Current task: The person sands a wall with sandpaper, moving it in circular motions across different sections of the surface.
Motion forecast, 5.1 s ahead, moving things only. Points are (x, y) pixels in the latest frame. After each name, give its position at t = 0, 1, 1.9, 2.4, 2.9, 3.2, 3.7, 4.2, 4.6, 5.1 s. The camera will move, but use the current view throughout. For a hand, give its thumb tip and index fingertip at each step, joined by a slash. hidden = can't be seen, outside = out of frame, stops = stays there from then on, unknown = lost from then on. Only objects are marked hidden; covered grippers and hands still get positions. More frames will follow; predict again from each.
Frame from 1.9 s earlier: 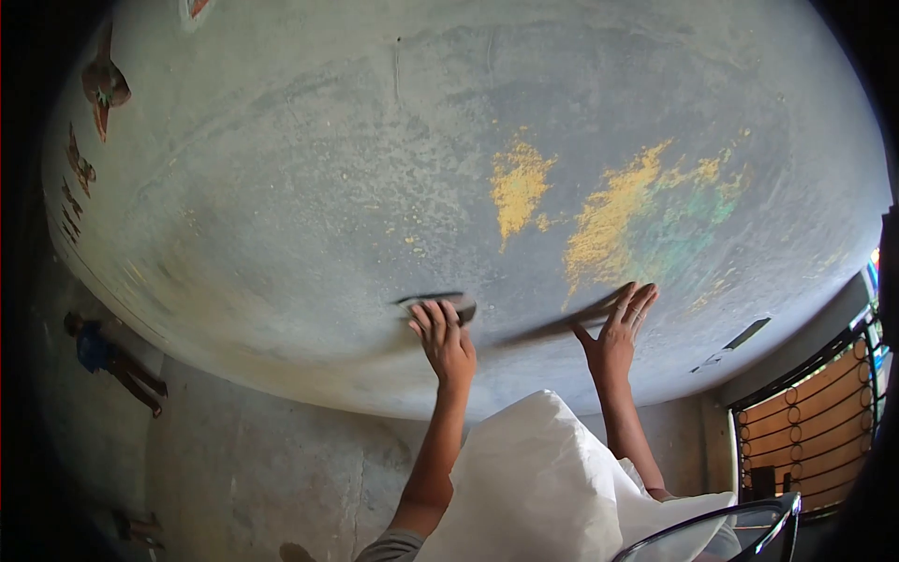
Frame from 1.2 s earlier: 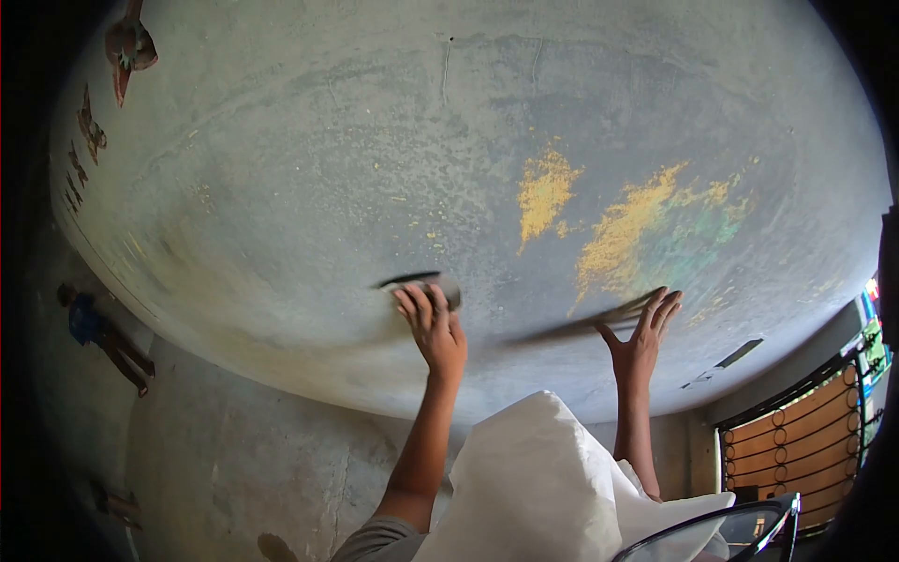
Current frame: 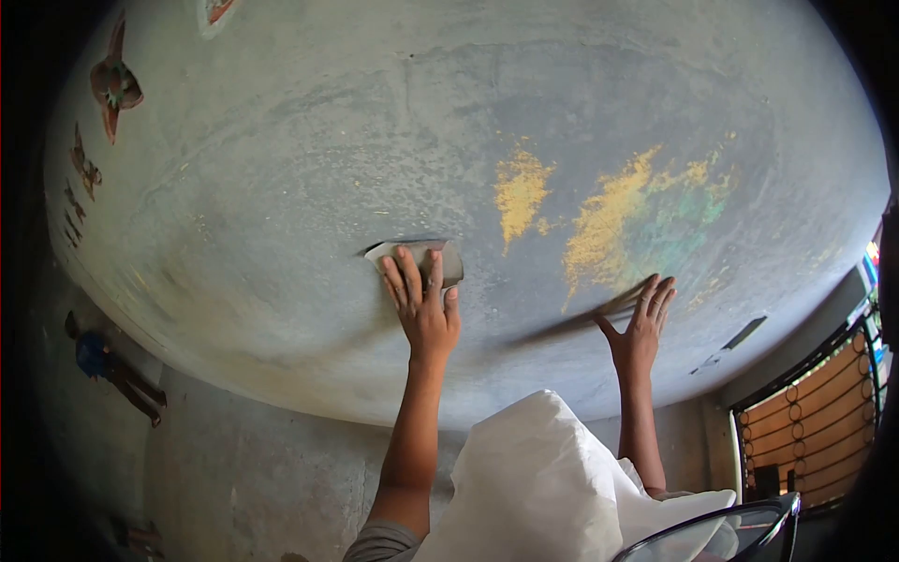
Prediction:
folded sheet of sandpaper: (416, 263) (432, 253) (423, 200) (431, 199) (426, 208) (423, 214) (450, 211) (440, 210) (447, 236) (454, 263)
left hand: (456, 287)/(432, 247) (471, 261)/(430, 231) (471, 215)/(425, 176) (479, 216)/(438, 177) unknown
right hand: (601, 320)/(659, 274) (637, 307)/(687, 263) (653, 307)/(703, 266) (654, 308)/(702, 267) (658, 313)/(702, 268) unknown

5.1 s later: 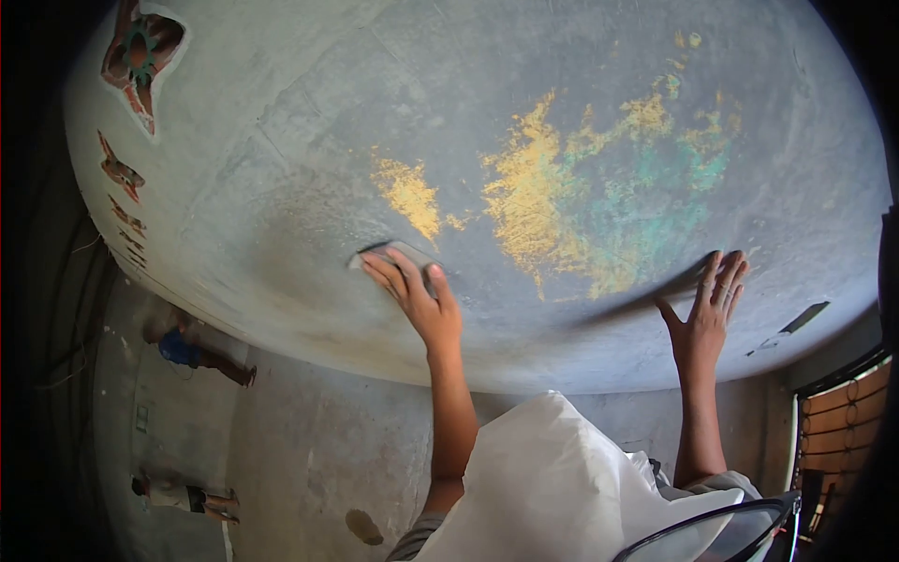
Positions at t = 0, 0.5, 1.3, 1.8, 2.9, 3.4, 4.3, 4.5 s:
folded sheet of sandpaper: (391, 265) (411, 282) (400, 282) (394, 282) (418, 288) (410, 277) (425, 285) (372, 260)

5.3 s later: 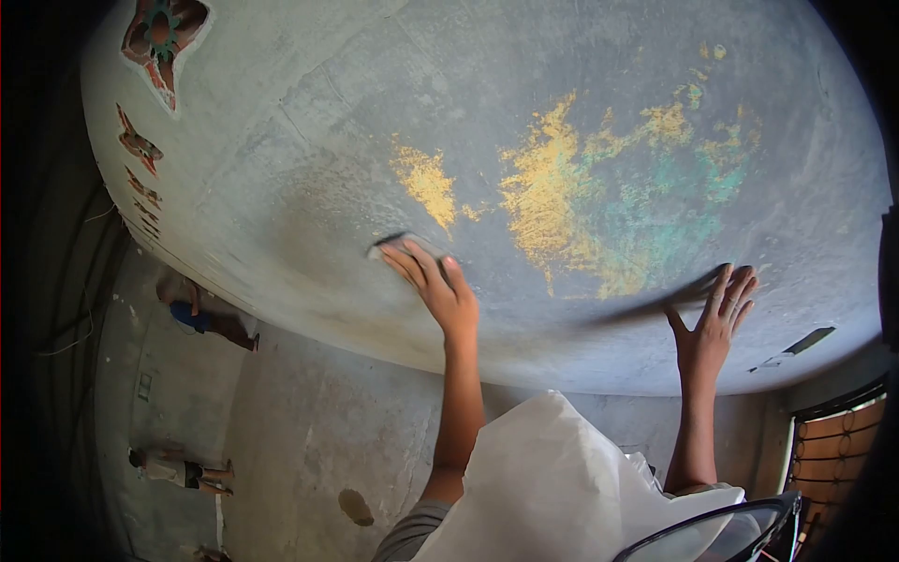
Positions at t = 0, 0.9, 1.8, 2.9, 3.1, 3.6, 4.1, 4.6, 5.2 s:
folded sheet of sandpaper: (406, 251) (434, 285) (444, 364) (440, 293) (436, 274) (457, 275) (454, 279) (455, 272) (472, 272)
left hand: (448, 261)/(402, 241) (471, 296)/(439, 273) (430, 360)/(442, 359) (379, 345)/(361, 310) unknown

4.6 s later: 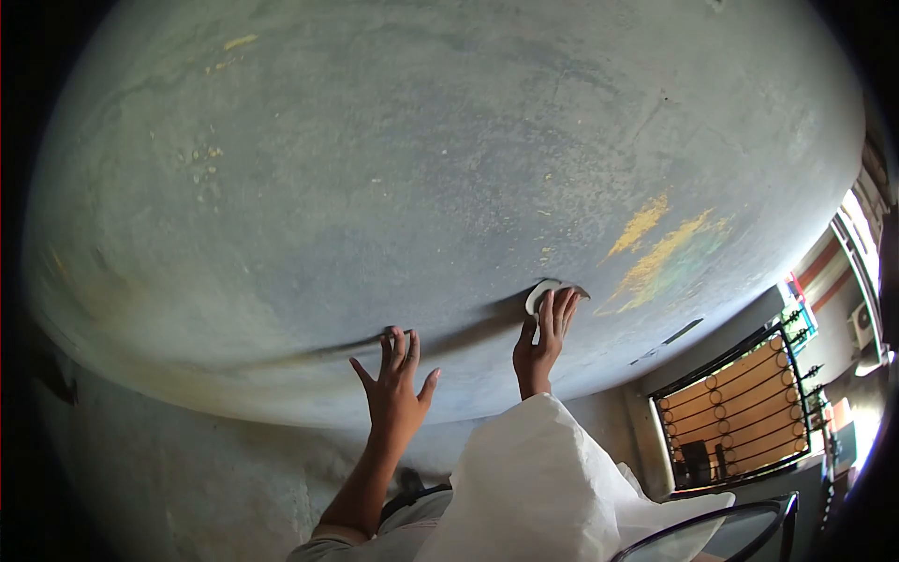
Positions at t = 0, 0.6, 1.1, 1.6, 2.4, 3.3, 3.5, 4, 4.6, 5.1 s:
folded sheet of sandpaper: (555, 296) (572, 296) (576, 295) (561, 307) (540, 293) (558, 304) (604, 317) (530, 312) (489, 308) (493, 308)
right hand: (528, 316)/(547, 289) (548, 313)/(569, 287) (547, 311)/(578, 289) (536, 319)/(563, 296) (514, 315)/(523, 289) (542, 329)/(550, 305) (585, 342)/(597, 320) (514, 338)/(525, 313) (475, 322)/(482, 297) (481, 325)/(484, 299)

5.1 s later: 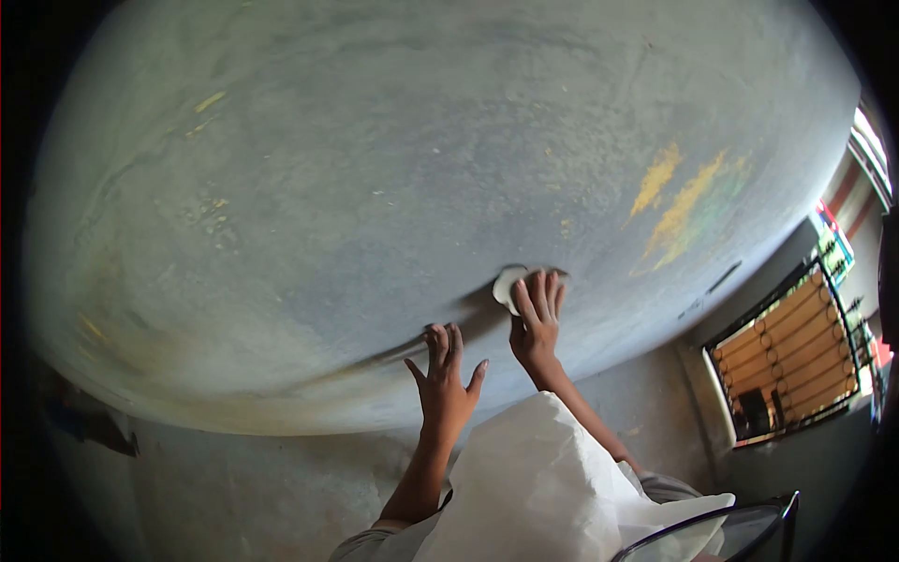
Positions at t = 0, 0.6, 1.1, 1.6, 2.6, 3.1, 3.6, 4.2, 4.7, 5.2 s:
folded sheet of sandpaper: (525, 288) (575, 252) (596, 243) (599, 247) (627, 244) (586, 257) (577, 246) (537, 278) (531, 277) (525, 347)
right hand: (517, 306)/(515, 280) (554, 282)/(565, 251) (576, 270)/(587, 240) (579, 275)/(591, 243) (599, 273)/(623, 239) (551, 282)/(581, 248) (551, 273)/(573, 235) (521, 300)/(531, 265) (522, 297)/(524, 266) (521, 363)/(515, 344)

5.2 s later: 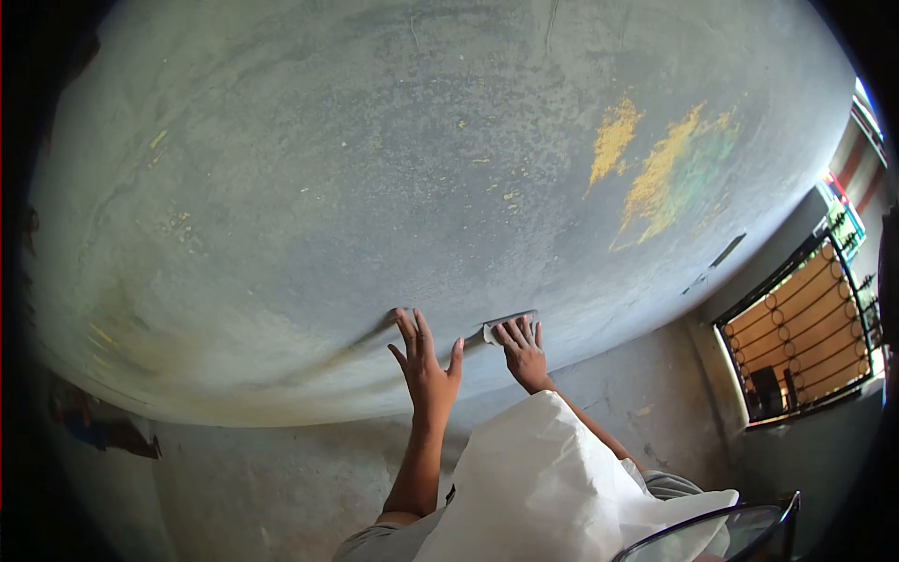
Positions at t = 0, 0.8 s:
folded sheet of sandpaper: (508, 327) (570, 347)
left hand: (462, 341)/(417, 310) (571, 351)/(558, 339)
right hand: (505, 344)/(497, 325) (587, 340)/(572, 342)

